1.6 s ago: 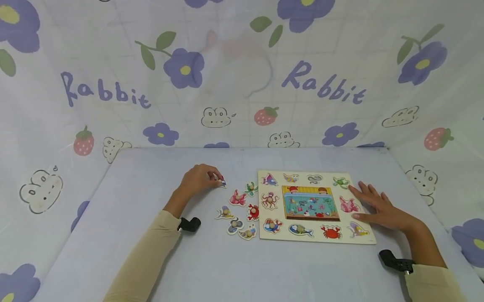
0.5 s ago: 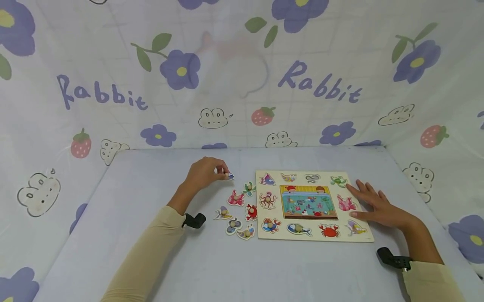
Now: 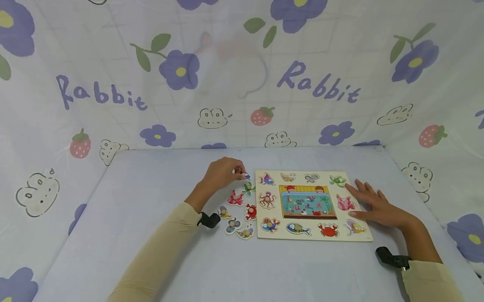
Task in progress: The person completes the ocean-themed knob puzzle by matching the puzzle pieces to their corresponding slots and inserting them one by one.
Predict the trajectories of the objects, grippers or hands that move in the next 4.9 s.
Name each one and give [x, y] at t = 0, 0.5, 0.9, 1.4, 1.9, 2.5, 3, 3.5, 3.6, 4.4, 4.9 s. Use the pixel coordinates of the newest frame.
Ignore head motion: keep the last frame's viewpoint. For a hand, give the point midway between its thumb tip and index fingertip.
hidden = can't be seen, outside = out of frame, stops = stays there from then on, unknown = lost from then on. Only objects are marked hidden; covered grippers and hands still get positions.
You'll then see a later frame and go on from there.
purple and blue fish puzzle piece: [244, 176] [259, 178] [267, 179] stops
left hand: [249, 174] [261, 175] [266, 176] [270, 177] [270, 177] [269, 177] [255, 174] [242, 184] [240, 187] [227, 206] [229, 208]

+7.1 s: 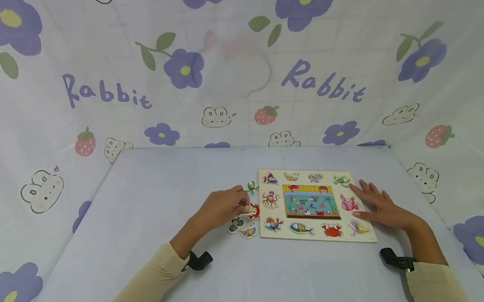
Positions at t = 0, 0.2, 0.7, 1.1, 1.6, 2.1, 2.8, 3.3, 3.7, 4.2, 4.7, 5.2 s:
yellow and purple conch puzzle piece: [249, 211] [255, 212] [279, 218] [306, 221] [332, 222] [353, 226] [362, 228] [363, 228] [363, 228] [362, 228] [363, 228] [359, 228]
left hand: [252, 204] [258, 205] [282, 211] [306, 216] [329, 216] [345, 221] [353, 223] [355, 222] [354, 222] [354, 221] [354, 227] [346, 219]

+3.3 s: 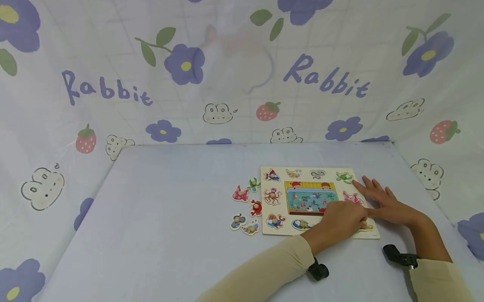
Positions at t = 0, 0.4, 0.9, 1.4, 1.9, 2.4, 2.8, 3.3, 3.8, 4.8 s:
left hand: [358, 219] [357, 219] [356, 218] [356, 224] [348, 216] [321, 207] [297, 197] [263, 192] [243, 205] [241, 213]

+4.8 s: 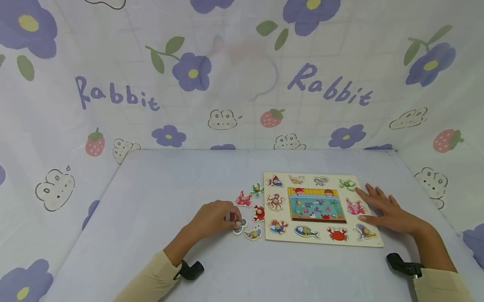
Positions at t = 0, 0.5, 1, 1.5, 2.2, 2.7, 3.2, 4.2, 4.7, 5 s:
gray-blue shell puzzle piece: [239, 226] [233, 220] [233, 220] [236, 211] [268, 194] [292, 185] [307, 181] [321, 182] stops
left hand: [244, 218] [238, 213] [239, 213] [241, 207] [271, 191] [293, 182] [307, 180] [320, 179] stops

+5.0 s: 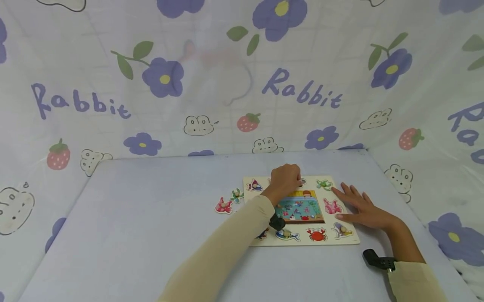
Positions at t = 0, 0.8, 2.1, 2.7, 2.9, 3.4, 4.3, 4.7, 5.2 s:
left hand: [300, 180] [298, 175] [256, 180] [232, 190] [227, 193] [225, 198] stops

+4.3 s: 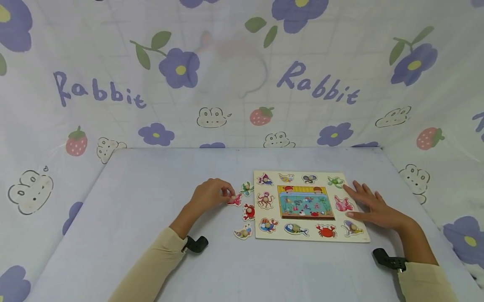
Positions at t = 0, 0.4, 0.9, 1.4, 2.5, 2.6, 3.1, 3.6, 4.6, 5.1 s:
pink coral puzzle piece: [234, 199] [233, 199] [233, 199] [236, 196] [282, 201] [286, 201] [304, 201] [325, 200] [344, 204] [345, 204]
left hand: [238, 194] [237, 194] [237, 193] [241, 192] [283, 197] [286, 196] [303, 196] [322, 195] [337, 195] [339, 197]

